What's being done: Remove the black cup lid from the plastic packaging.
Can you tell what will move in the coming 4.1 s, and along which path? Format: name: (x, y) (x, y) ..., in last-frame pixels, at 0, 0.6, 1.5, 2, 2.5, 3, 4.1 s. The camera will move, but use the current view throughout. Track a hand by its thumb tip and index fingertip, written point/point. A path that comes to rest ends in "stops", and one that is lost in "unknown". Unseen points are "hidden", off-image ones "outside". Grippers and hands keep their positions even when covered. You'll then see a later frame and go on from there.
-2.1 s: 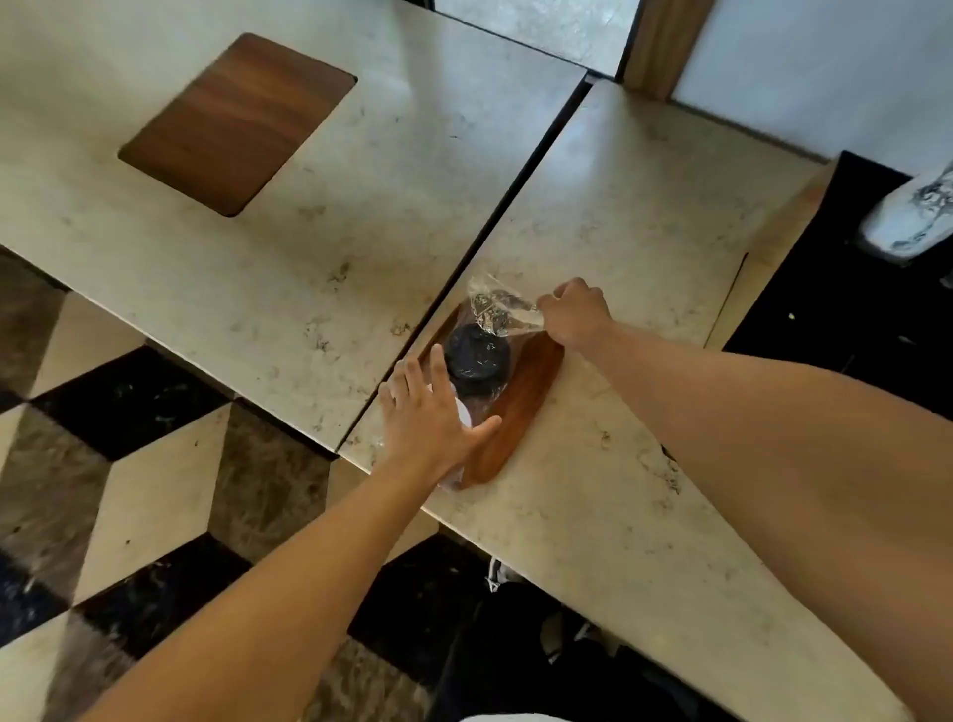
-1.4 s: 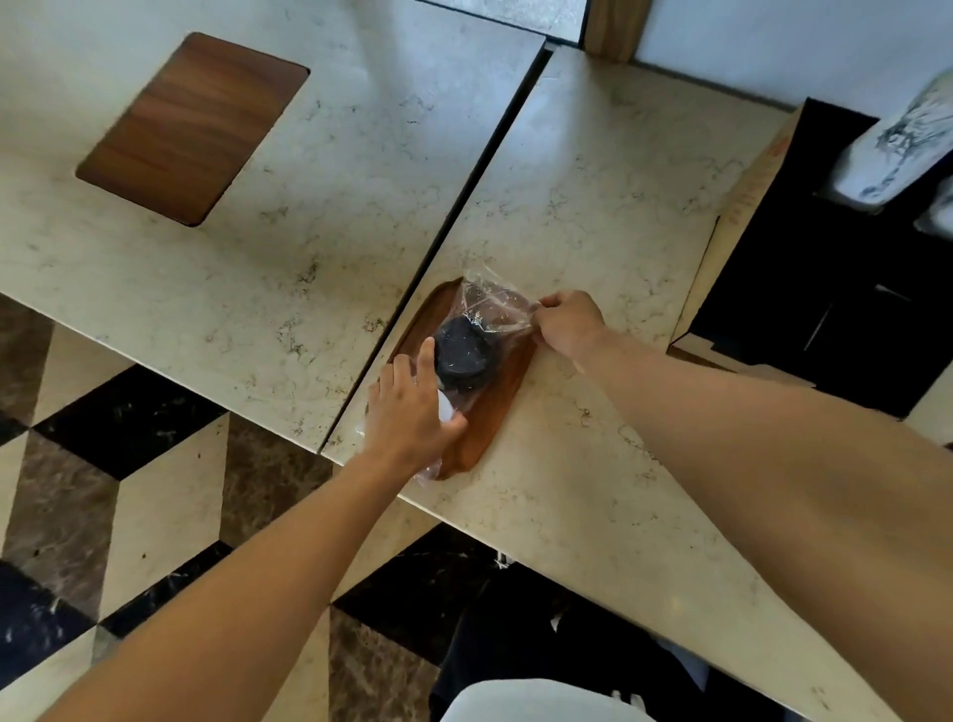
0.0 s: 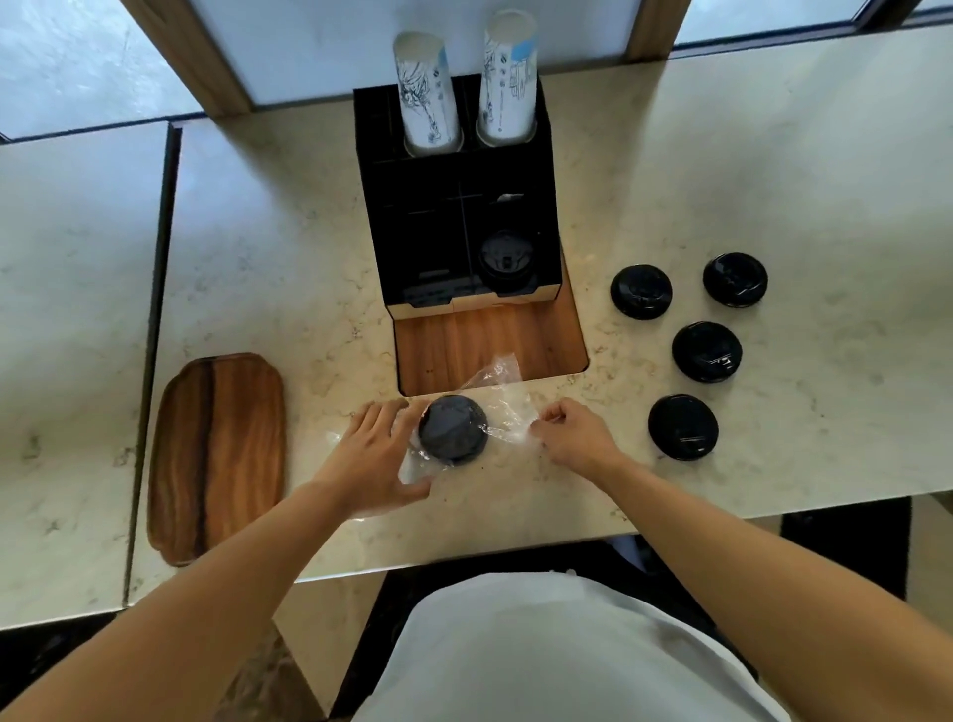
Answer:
clear plastic bag: (462, 423) (485, 405) (499, 420) (499, 420) (479, 421) (463, 429) (446, 436)
black cup lid: (453, 429) (473, 427) (475, 429) (476, 428) (462, 428) (458, 434) (456, 432)
left hand: (433, 478)/(421, 399) (503, 435)/(473, 379) (501, 434)/(474, 392) (502, 436)/(477, 384) (491, 452)/(449, 380) (469, 474)/(426, 401) (461, 476)/(416, 425)
right hand: (534, 422)/(543, 420) (501, 406)/(512, 399) (572, 393)/(569, 403) (575, 385)/(571, 383) (535, 385)/(532, 377) (531, 387)/(516, 394) (479, 426)/(481, 422)

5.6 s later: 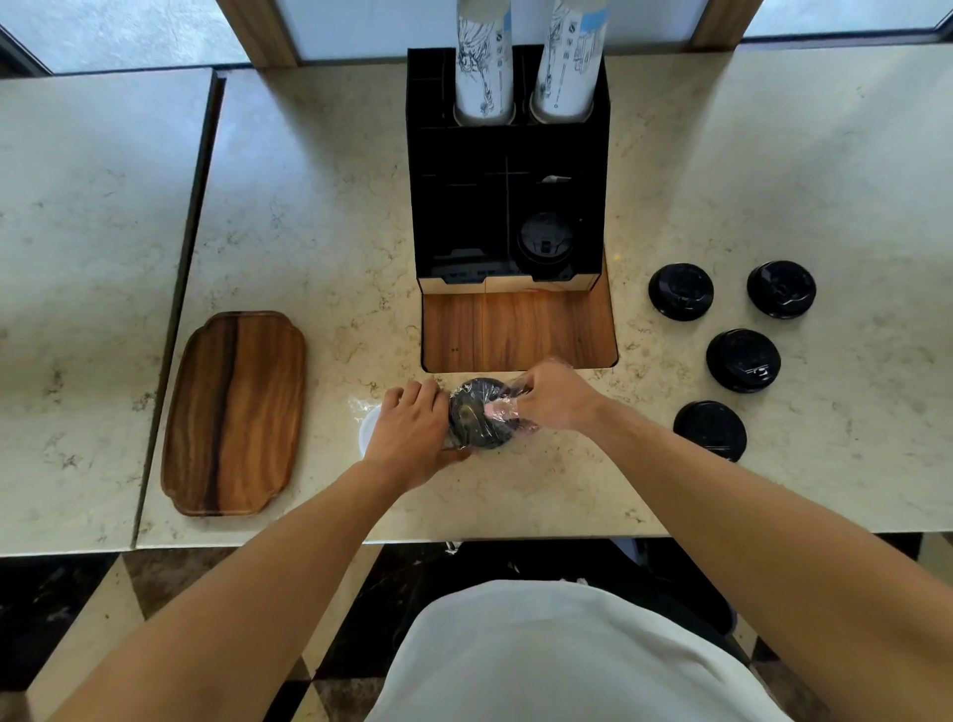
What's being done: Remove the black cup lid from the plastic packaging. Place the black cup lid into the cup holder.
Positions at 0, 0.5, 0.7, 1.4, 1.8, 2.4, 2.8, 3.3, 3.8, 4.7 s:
clear plastic bag: (468, 415) (475, 419) (475, 418) (479, 423) (464, 401) (467, 374) (464, 362) stops
black cup lid: (484, 412) (494, 417) (493, 416) (508, 423) (540, 384) (560, 257) (547, 213) (544, 220) stops
white cup lid: (368, 430) (368, 431) (368, 430) (368, 430) (351, 427) (343, 402) (346, 386) stops
left hand: (470, 452)/(438, 406) (469, 451)/(442, 402) (468, 450)/(443, 403) (467, 451)/(445, 404) (447, 433)/(421, 394) (438, 410)/(415, 372) (441, 397)/(416, 360) stops
right hand: (488, 411)/(501, 407) (502, 411)/(527, 419) (498, 397)/(527, 414) (529, 424)/(533, 420) (562, 382)/(563, 382) (573, 266)/(579, 271) (561, 218)/(569, 232) (566, 220)/(578, 225) (565, 226)/(589, 213) (556, 223)/(562, 246)

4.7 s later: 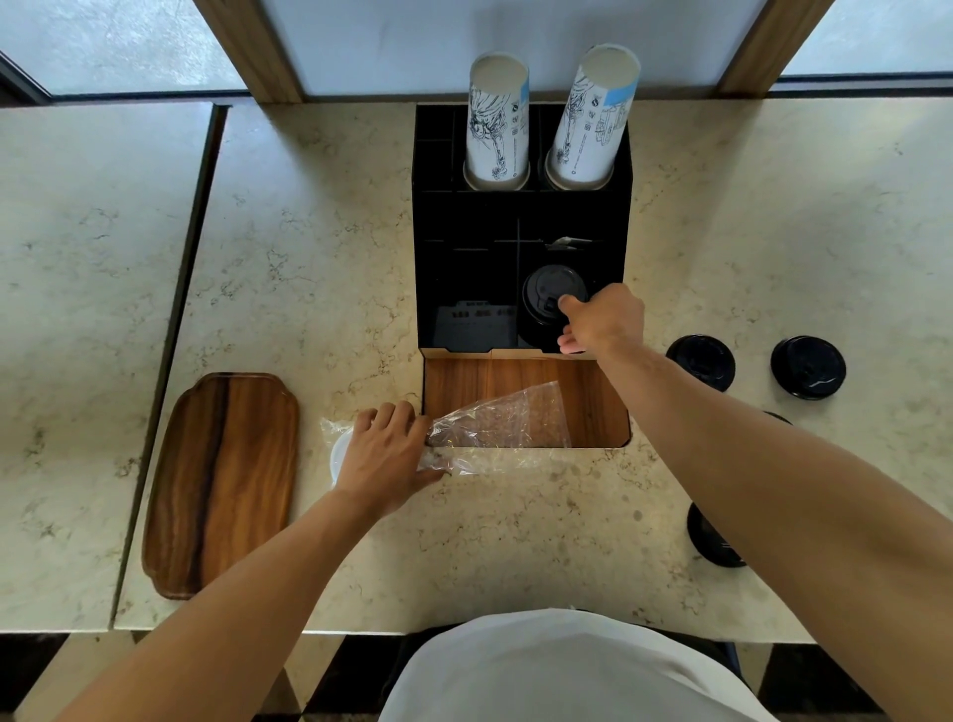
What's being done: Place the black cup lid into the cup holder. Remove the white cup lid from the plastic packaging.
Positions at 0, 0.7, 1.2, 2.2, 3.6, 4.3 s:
clear plastic bag: (465, 432) (469, 441) (481, 487) (497, 514) (476, 512) (472, 514)
white cup lid: (340, 457) (342, 465) (372, 490) (432, 539) (438, 524) (430, 520)
left hand: (440, 476)/(415, 432) (452, 477)/(425, 426) (476, 525)/(446, 466) (462, 579)/(424, 480) (462, 556)/(427, 478) (454, 561)/(412, 476)
right hand: (569, 294)/(574, 315) (562, 396)/(549, 405) (549, 479)/(519, 468) (500, 523)/(479, 508) (470, 521)/(459, 523) (460, 526)/(452, 527)

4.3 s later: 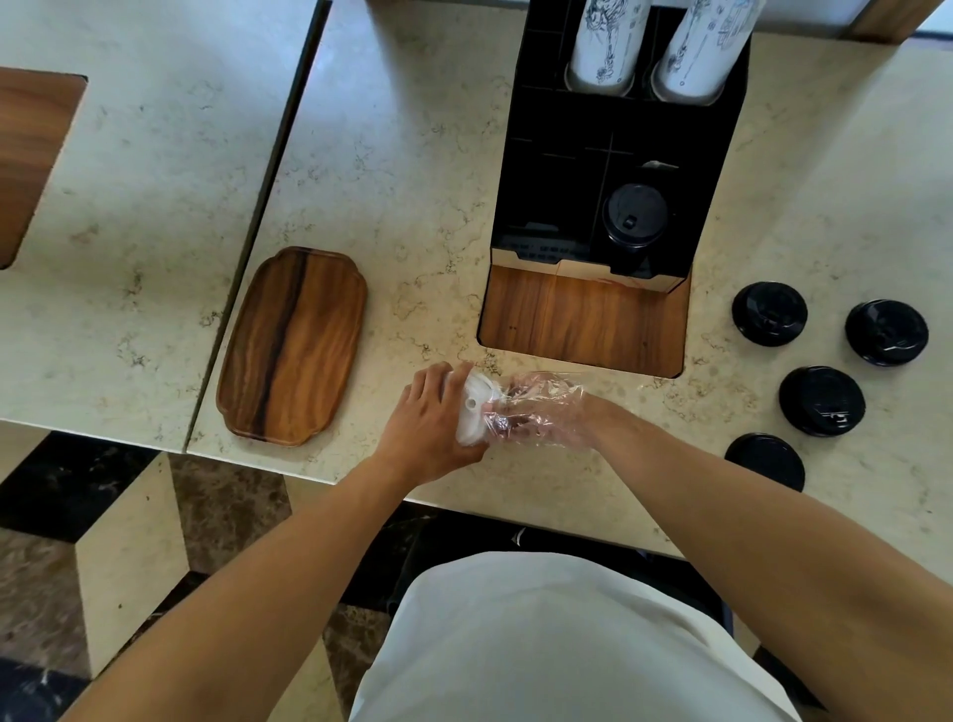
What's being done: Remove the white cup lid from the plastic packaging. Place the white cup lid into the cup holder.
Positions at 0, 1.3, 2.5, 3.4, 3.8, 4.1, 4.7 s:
clear plastic bag: (517, 409) (483, 411) (479, 421) (411, 408) (415, 353) (390, 336) (391, 321)
white cup lid: (476, 408) (515, 409) (522, 398) (532, 368) (547, 319) (532, 333) (540, 289)
left hand: (492, 449)/(465, 367) (458, 461)/(424, 378) (464, 446)/(459, 420) (462, 438)/(482, 414) (431, 400)/(433, 365) (412, 361)/(399, 353) (519, 292)/(509, 291)
right hand: (504, 418)/(497, 416) (547, 404)/(532, 393) (548, 386)/(545, 385) (540, 345)/(553, 353) (563, 311)/(575, 317) (548, 325)/(558, 337) (560, 283)/(560, 298)

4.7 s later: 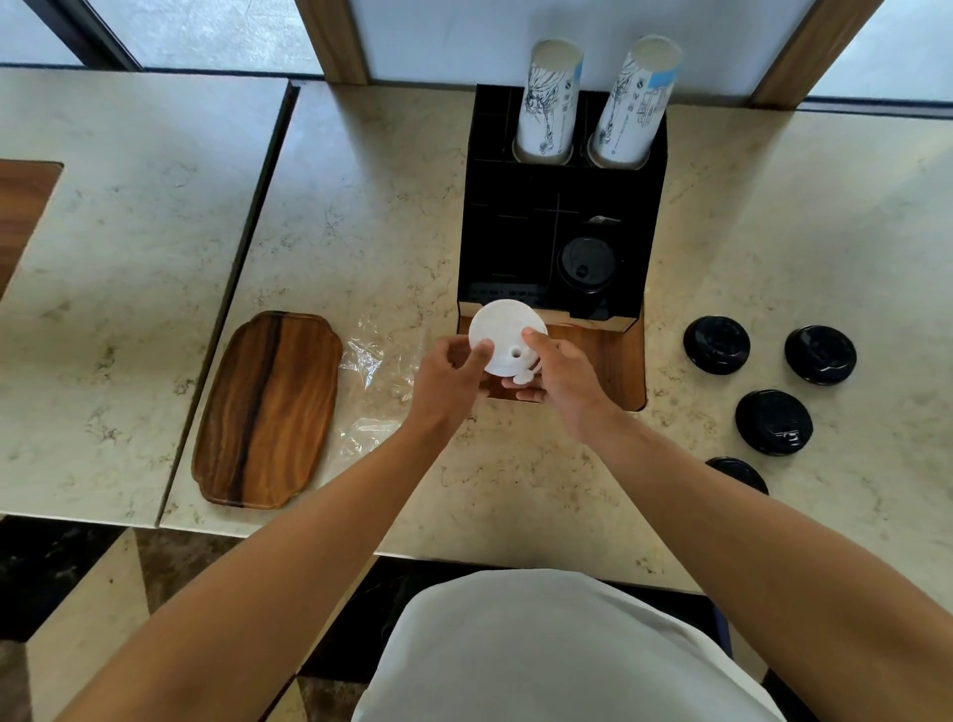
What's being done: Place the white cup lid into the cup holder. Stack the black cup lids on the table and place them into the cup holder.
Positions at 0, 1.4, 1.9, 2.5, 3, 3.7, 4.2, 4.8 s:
white cup lid: (506, 336) (504, 258) (502, 264) stops
black cup lid: (737, 475) (737, 475) (737, 475) (737, 475) (737, 475) (737, 475) (739, 489) (735, 424)
left hand: (486, 341)/(478, 341) (483, 274)/(492, 263) (488, 276)/(481, 274) (486, 277)/(482, 269) (524, 305)/(502, 272) (680, 427)/(676, 411) (699, 473)/(694, 464) (698, 421)/(692, 406)
right hand: (524, 330)/(526, 343) (523, 269)/(519, 283) (509, 272)/(515, 278) (516, 263)/(515, 266) (561, 281)/(567, 272) (777, 467)/(765, 451) (757, 500)/(764, 491) (766, 433)/(764, 425)

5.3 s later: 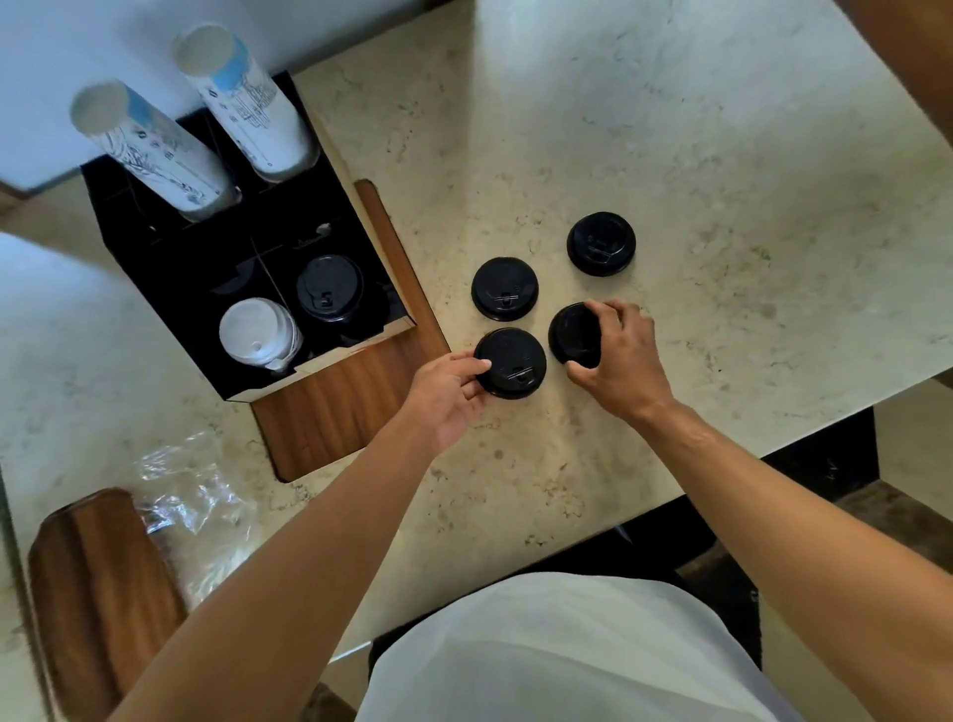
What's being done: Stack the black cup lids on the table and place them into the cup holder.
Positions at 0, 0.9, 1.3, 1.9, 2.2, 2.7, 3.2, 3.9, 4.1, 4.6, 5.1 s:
black cup lid: (509, 363) (476, 381) (467, 388) (467, 371) (458, 358) (435, 366) hidden hidden hidden hidden hidden
black cup lid: (579, 335) (485, 370) (471, 377) (469, 361) (460, 350) (437, 359) (435, 384) hidden hidden hidden hidden
black cup lid: (505, 289) (505, 289) (505, 289) (505, 289) (505, 289) (487, 283) (438, 373) (447, 383) (458, 370) (474, 356) (489, 332)
left hand: (490, 370)/(482, 356) (447, 392)/(463, 374) (457, 389)/(461, 380) (445, 375)/(453, 364) (438, 363)/(443, 353) (415, 370)/(419, 361) (411, 390)/(424, 380) (424, 393)/(432, 384) (432, 383)/(441, 370) (446, 350)/(456, 353) (471, 335)/(474, 326)
right hand: (564, 363)/(592, 303) (464, 401)/(497, 344) (453, 413)/(483, 349) (492, 345)/(490, 338) (506, 298)/(507, 291) (482, 311)/(489, 268) (451, 407)/(425, 325) (445, 417)/(447, 335) (470, 354)/(474, 340) (492, 342)/(489, 330) (574, 265)/(585, 247)

